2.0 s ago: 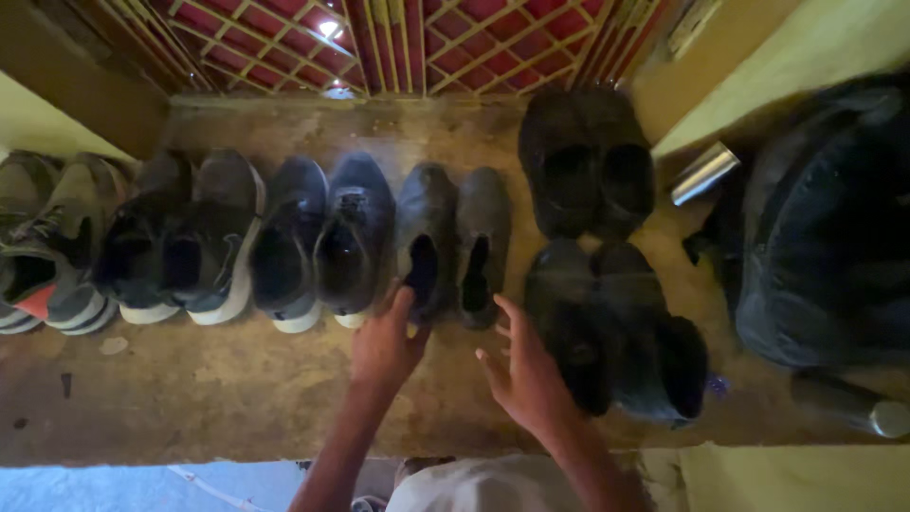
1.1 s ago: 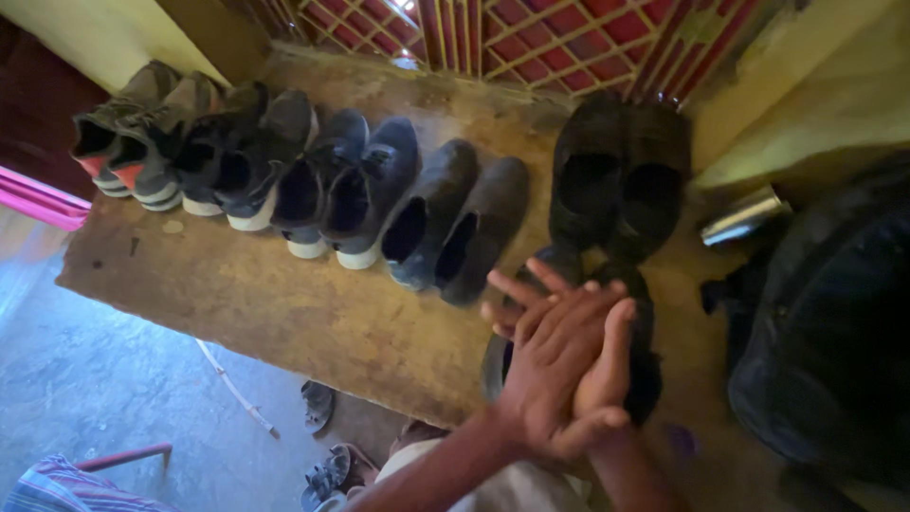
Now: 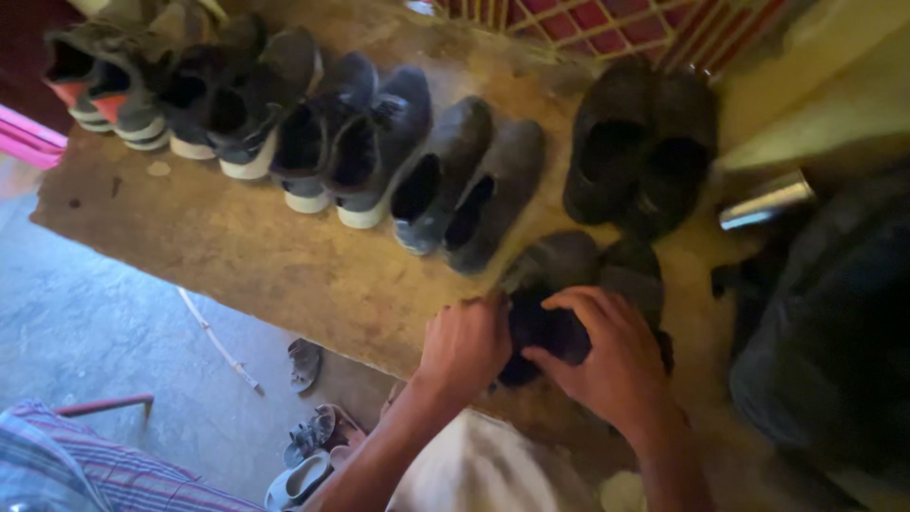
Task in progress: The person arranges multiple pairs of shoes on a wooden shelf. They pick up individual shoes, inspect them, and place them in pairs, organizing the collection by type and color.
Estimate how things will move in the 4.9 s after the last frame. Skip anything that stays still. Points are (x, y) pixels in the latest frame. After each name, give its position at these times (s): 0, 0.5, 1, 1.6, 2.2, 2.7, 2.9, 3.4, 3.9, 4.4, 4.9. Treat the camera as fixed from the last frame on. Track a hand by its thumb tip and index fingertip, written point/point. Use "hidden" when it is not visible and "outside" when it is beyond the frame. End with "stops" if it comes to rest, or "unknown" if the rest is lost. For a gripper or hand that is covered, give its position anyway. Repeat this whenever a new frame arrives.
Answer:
black lace-up ankle boot: (543, 306) (490, 311) (304, 262) (135, 229) (5, 208) (2, 195) (12, 199) (25, 202) (14, 205) (56, 165) (56, 165)
left hand: (504, 306)/(498, 311) (385, 328)/(389, 316) (149, 286)/(161, 287) outside outside outside outside outside outside outside (124, 82)/(123, 73)
right hand: (532, 350)/(553, 301) (440, 373)/(457, 374) (192, 286)/(231, 314) (88, 276)/(52, 253) (60, 173)/(68, 156) (75, 185)/(93, 183) (103, 188)/(126, 189) (178, 108)/(197, 111) (217, 61)/(236, 64) (357, 123)/(368, 126) (449, 306)/(467, 315)

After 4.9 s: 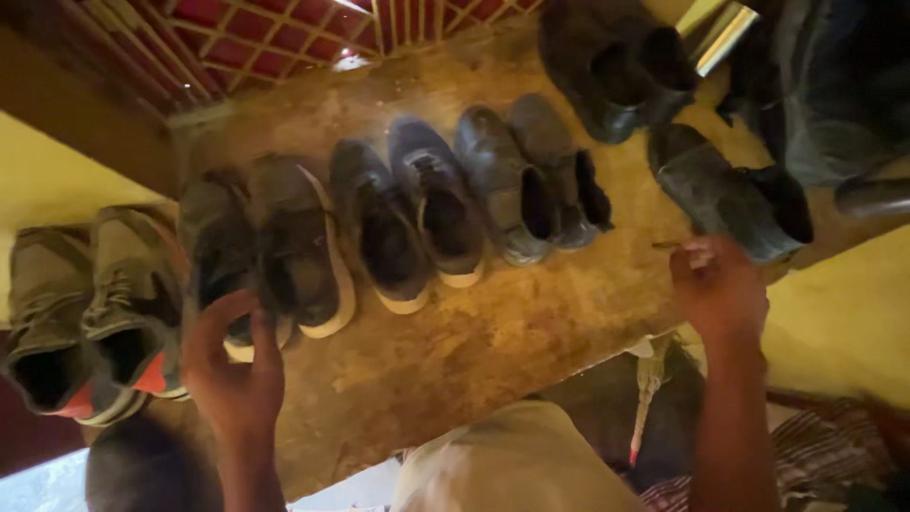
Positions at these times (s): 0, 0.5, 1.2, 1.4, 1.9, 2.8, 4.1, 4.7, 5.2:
black lace-up ankle boot: (729, 192) (729, 192) (729, 192) (746, 191) (731, 200) (732, 209) (735, 193) (756, 205) (741, 238)
left hand: (258, 313)/(250, 305) (466, 282)/(461, 271) (819, 232)/(825, 213) (825, 230)/(834, 206) (783, 225)/(772, 220) (784, 214)/(776, 213) (771, 185)/(744, 178) (798, 198)/(783, 171) (802, 244)/(811, 214)
right hand: (674, 252)/(686, 248) (742, 185)/(749, 180) (815, 217)/(826, 172) (823, 223)/(826, 178) (816, 203)/(810, 167) (813, 186)/(804, 174) (789, 178)/(800, 155) (816, 184)/(825, 172) (831, 227)/(844, 211)

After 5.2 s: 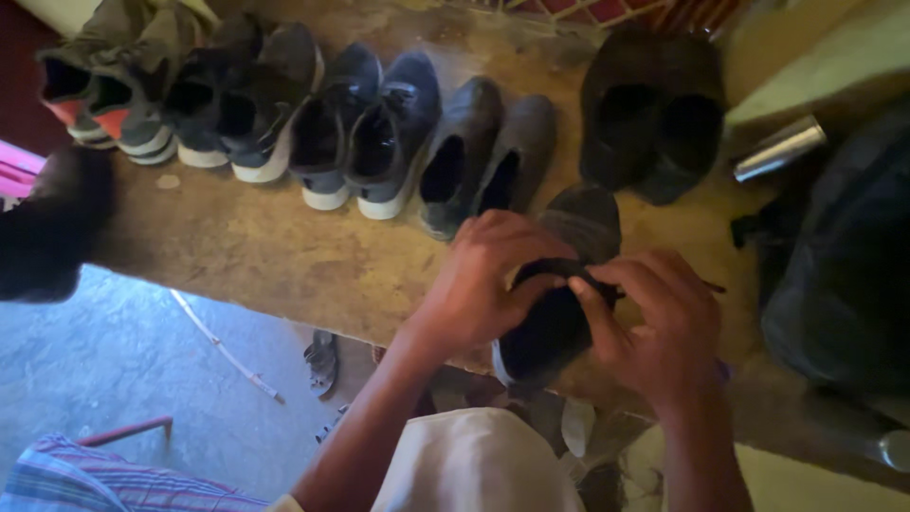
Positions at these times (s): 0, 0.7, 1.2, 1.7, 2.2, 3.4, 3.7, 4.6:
black lace-up ankle boot: (559, 284) (335, 243) (174, 265) (101, 237) (91, 246) (106, 242) (111, 241) (75, 232)
left hand: (549, 282)/(565, 254) (249, 251)/(245, 210) (83, 245)/(72, 210) outside/(1, 205) outside outside outside outside
right hand: (581, 281)/(599, 272) (276, 237)/(284, 226) (74, 233)/(86, 217) (5, 221)/(20, 209) outside/(4, 214) (72, 268)/(38, 227) (83, 266)/(40, 223) (40, 235)/(7, 194)

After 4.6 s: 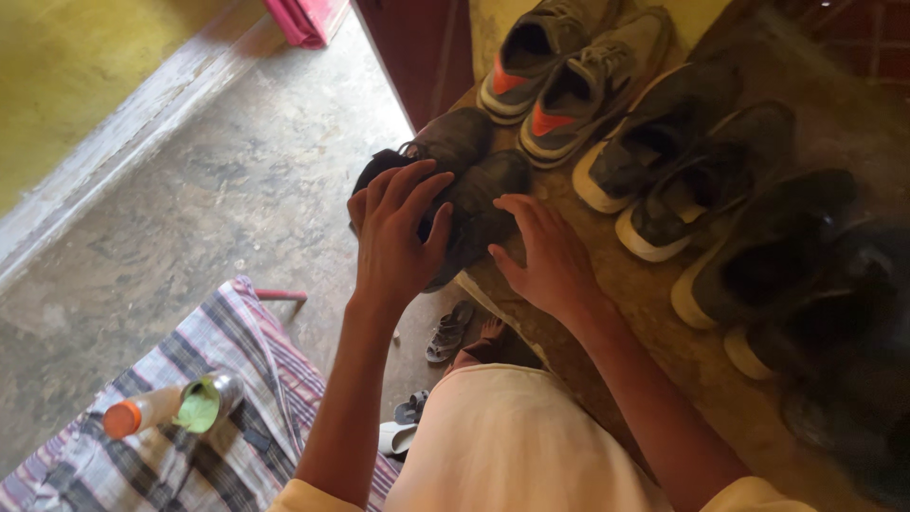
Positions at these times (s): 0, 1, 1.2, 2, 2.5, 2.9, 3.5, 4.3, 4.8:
black lace-up ankle boot: (469, 216) (444, 207) stops
left hand: (446, 210)/(445, 178) (716, 366)/(761, 357) (773, 421)/(825, 419) outside/(869, 458) (808, 469)/(762, 368) (799, 440)/(772, 356) outside outside outside
right hand: (494, 252)/(500, 202) (714, 406)/(766, 388) (759, 461)/(812, 448) outside (832, 493)/outside (828, 467)/outside outside outside outside

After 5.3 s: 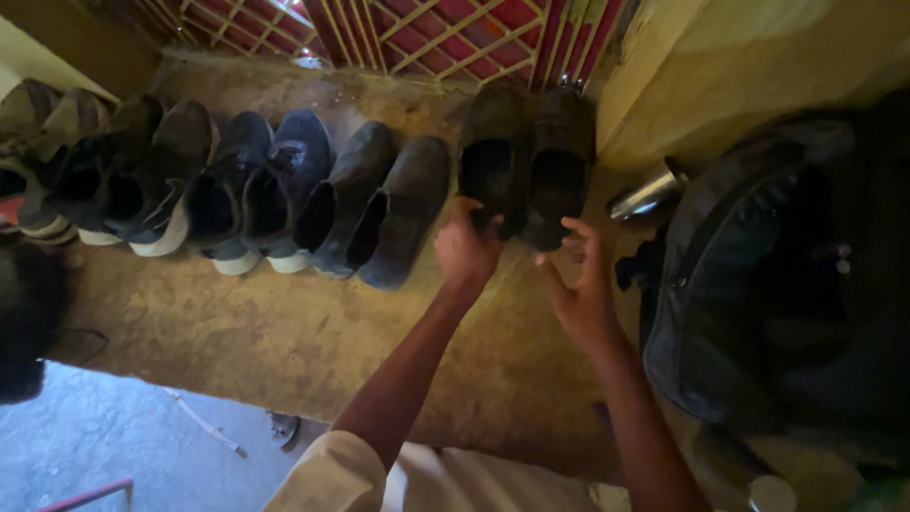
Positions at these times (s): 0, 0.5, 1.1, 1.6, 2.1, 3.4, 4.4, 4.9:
black slip-on loafer: (493, 159) (471, 159) (318, 221) (184, 269) (76, 323) (65, 332) stops
left hand: (497, 219)/(474, 203) (461, 263)/(415, 221) (278, 351)/(245, 345) (103, 409)/(64, 408) (26, 436)/outside outside (4, 418)/outside outside
right hand: (539, 261)/(566, 222) (482, 264)/(493, 212) (301, 345)/(282, 296) (129, 400)/(92, 357) (52, 422)/(8, 386) (27, 406)/(4, 372) (61, 387)/(38, 345) (50, 374)/(21, 332)

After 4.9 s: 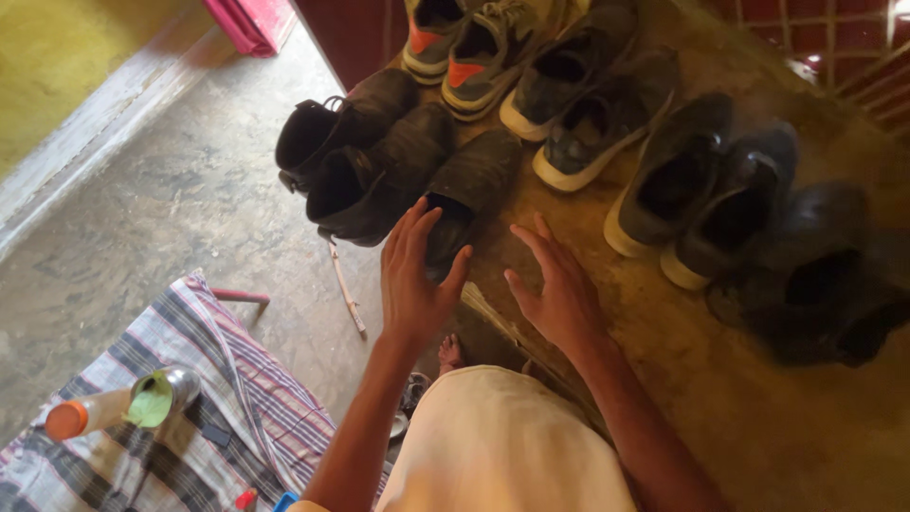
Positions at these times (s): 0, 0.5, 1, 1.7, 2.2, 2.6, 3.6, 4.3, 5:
black slip-on loafer: outside outside outside outside outside outside (556, 283) (521, 275) (585, 272)
left hand: (465, 254)/(434, 212) (530, 281)/(525, 236) (741, 407)/(767, 381) outside outside outside (495, 372)/(499, 343) (480, 357)/(481, 314) (579, 315)/(566, 282)
right hand: (509, 277)/(517, 227) (563, 317)/(589, 276) (719, 433)/(752, 408) outside outside outside (521, 383)/(560, 328) (511, 357)/(536, 306) (682, 386)/(727, 350)

